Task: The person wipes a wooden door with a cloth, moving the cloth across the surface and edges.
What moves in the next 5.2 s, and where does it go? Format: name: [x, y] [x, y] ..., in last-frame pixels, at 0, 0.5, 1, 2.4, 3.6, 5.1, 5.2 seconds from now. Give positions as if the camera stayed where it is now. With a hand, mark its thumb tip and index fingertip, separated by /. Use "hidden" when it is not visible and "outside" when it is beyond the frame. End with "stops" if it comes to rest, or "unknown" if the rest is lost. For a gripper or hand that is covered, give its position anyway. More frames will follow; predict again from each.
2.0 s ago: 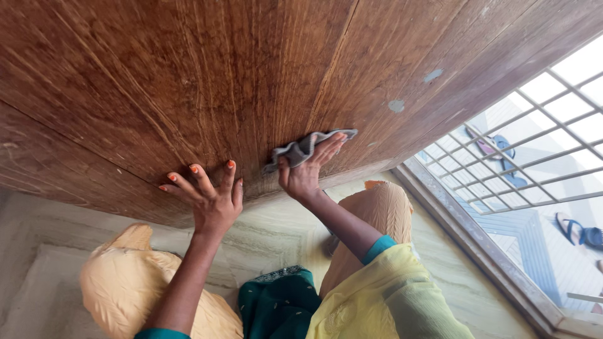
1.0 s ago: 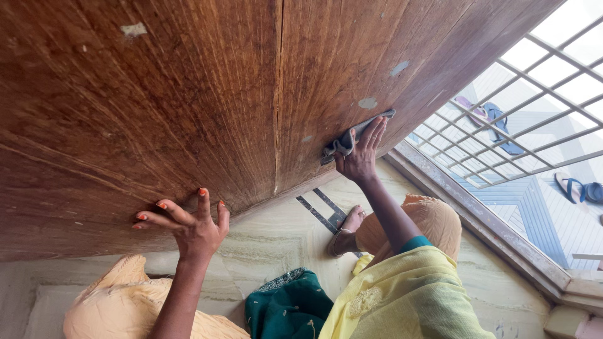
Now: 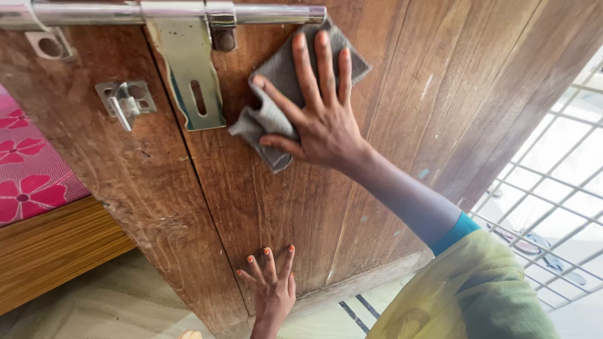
grey cleaning cloth: [294, 92] [471, 59] [484, 158] [404, 177] [359, 232] [416, 224] [398, 233]
left hand: [292, 275]/[292, 249] [288, 274]/[287, 252] [297, 274]/[285, 252] [301, 280]/[292, 258] [301, 276]/[295, 259] [291, 292]/[293, 271] [295, 290]/[297, 269]
right hand: [264, 141]/[262, 71] [449, 77]/[487, 46] [478, 153]/[492, 170] [381, 193]/[404, 163] [342, 240]/[368, 221] [411, 224]/[428, 217] [390, 236]/[409, 226]

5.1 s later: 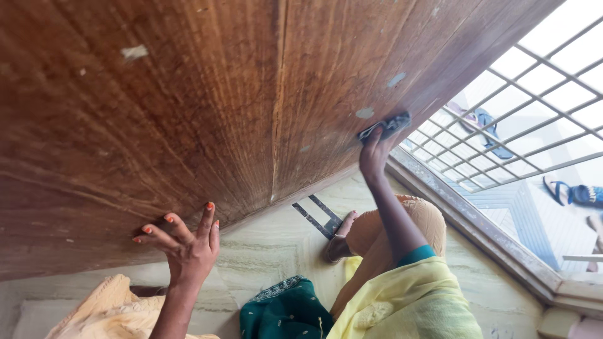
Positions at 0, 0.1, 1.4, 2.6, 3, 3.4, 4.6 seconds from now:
grey cleaning cloth: [386, 127] [361, 141] [206, 215] [239, 181] [223, 184] [224, 177] [249, 188]
left hand: [218, 224]/[212, 207] [221, 222]/[216, 204] [207, 223]/[203, 207] [259, 240]/[263, 228] [231, 223]/[218, 204] [229, 208]/[220, 191] [244, 210]/[249, 193]
right hand: [379, 130]/[404, 117] [350, 147]/[376, 130] [219, 219]/[199, 219] [214, 206]/[237, 168] [226, 206]/[229, 170] [231, 198]/[237, 167] [252, 207]/[257, 183]

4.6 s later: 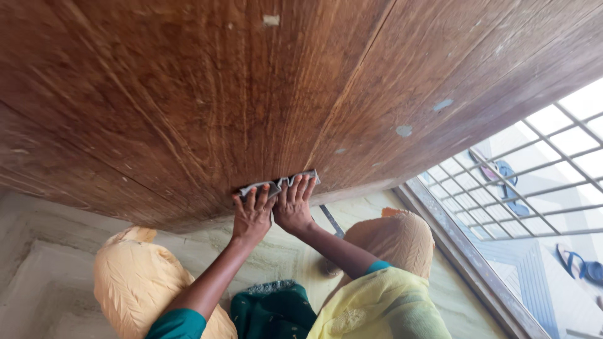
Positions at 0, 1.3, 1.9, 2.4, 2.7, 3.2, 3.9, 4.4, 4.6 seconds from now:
grey cleaning cloth: [278, 186] [241, 165] [220, 187] [252, 193] [280, 190] [293, 174] [265, 170] [229, 181] [222, 190]
left hand: [268, 206]/[277, 190] [238, 179]/[233, 165] [223, 196]/[206, 187] [259, 217]/[247, 198] [277, 215]/[273, 194] [281, 199]/[289, 179] [248, 192]/[258, 177] [221, 208]/[214, 187] [221, 216]/[204, 195]
right hand: [277, 204]/[286, 183] [241, 179]/[244, 157] [225, 202]/[213, 187] [259, 217]/[251, 198] [280, 213]/[280, 190] [289, 193]/[299, 169] [249, 179]/[272, 166] [215, 195]/[216, 181] [213, 208]/[205, 190]

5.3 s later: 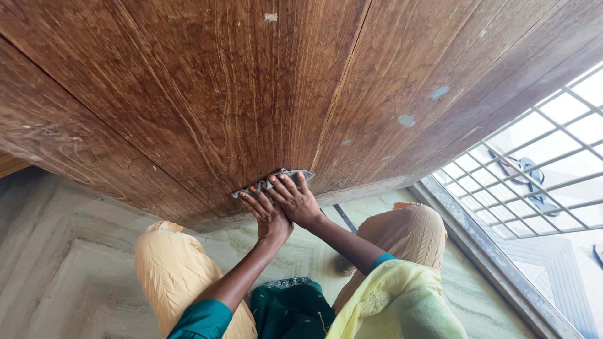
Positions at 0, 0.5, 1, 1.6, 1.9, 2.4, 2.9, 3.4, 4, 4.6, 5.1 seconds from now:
grey cleaning cloth: [273, 184] [309, 170] [307, 164] [265, 160] [271, 151] [441, 121] [382, 150] [195, 110] outside [463, 123] [346, 89]
left hand: [284, 212]/[264, 187] [302, 202]/[302, 181] [290, 197]/[297, 174] [268, 195]/[254, 176] [259, 198]/[260, 192] [261, 185]/[248, 167] [265, 180]/[253, 164] [260, 177]/[253, 157] [262, 181]/[254, 158] [273, 187]/[251, 164] [288, 185]/[253, 164]
right hand: [278, 204]/[267, 186] [306, 190]/[311, 166] [294, 182]/[309, 158] [250, 190]/[248, 164] [259, 167]/[249, 151] [425, 128]/[463, 110] [371, 153]/[401, 143] [186, 160]/[135, 119] outside [463, 122]/[483, 126] [302, 103]/[366, 51]

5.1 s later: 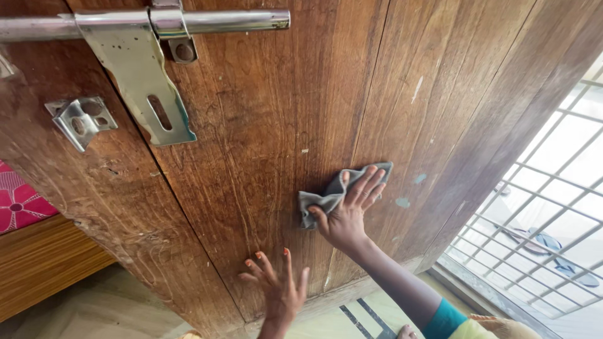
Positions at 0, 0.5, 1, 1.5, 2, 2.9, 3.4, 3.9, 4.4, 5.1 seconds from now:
grey cleaning cloth: [341, 192] [306, 199] [406, 198] [387, 234] [371, 238] [350, 252] [400, 242] [354, 262] [331, 260] [311, 256]
left hand: [312, 271]/[285, 256] outside outside outside/[287, 338] [305, 300]/[307, 295] [298, 300]/[295, 294] [301, 295]/[299, 293] [300, 293]/[298, 292] [306, 298]/[305, 296] [318, 291]/[309, 271]
right hand: [314, 206]/[348, 170] [278, 234]/[282, 195] [383, 208]/[415, 180] [380, 236]/[399, 227] [356, 242]/[379, 226] [333, 271]/[332, 254] [396, 243]/[402, 237] [340, 266]/[362, 250] [308, 275]/[337, 251] [303, 276]/[317, 245]

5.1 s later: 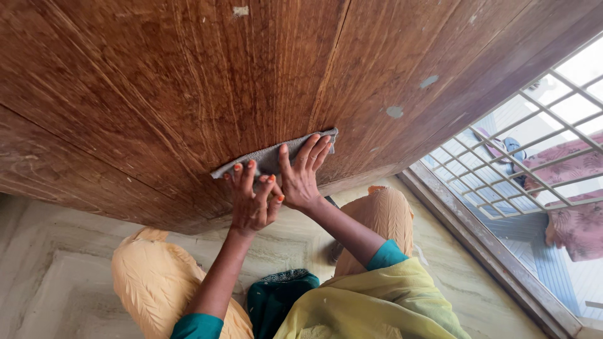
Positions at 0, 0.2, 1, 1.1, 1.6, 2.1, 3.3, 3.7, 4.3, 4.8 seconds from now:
grey cleaning cloth: [276, 156] [272, 152] [275, 175] [274, 176] [270, 168] [260, 150] [261, 171] [280, 161] [376, 118] [419, 106]
left hand: [280, 196]/[270, 175] [267, 181]/[262, 164] [276, 198]/[275, 180] [276, 201]/[275, 182] [271, 197]/[271, 175] [257, 177]/[257, 156] [258, 187]/[257, 172] [273, 194]/[282, 178] [262, 192]/[264, 173] [239, 178]/[210, 160]
right hand: [265, 177]/[284, 144] [269, 163]/[283, 138] [269, 188]/[283, 169] [272, 192]/[278, 169] [271, 193]/[274, 164] [260, 166]/[272, 137] [262, 184]/[265, 165] [267, 189]/[272, 160] [352, 137]/[373, 105] [400, 125]/[440, 94]

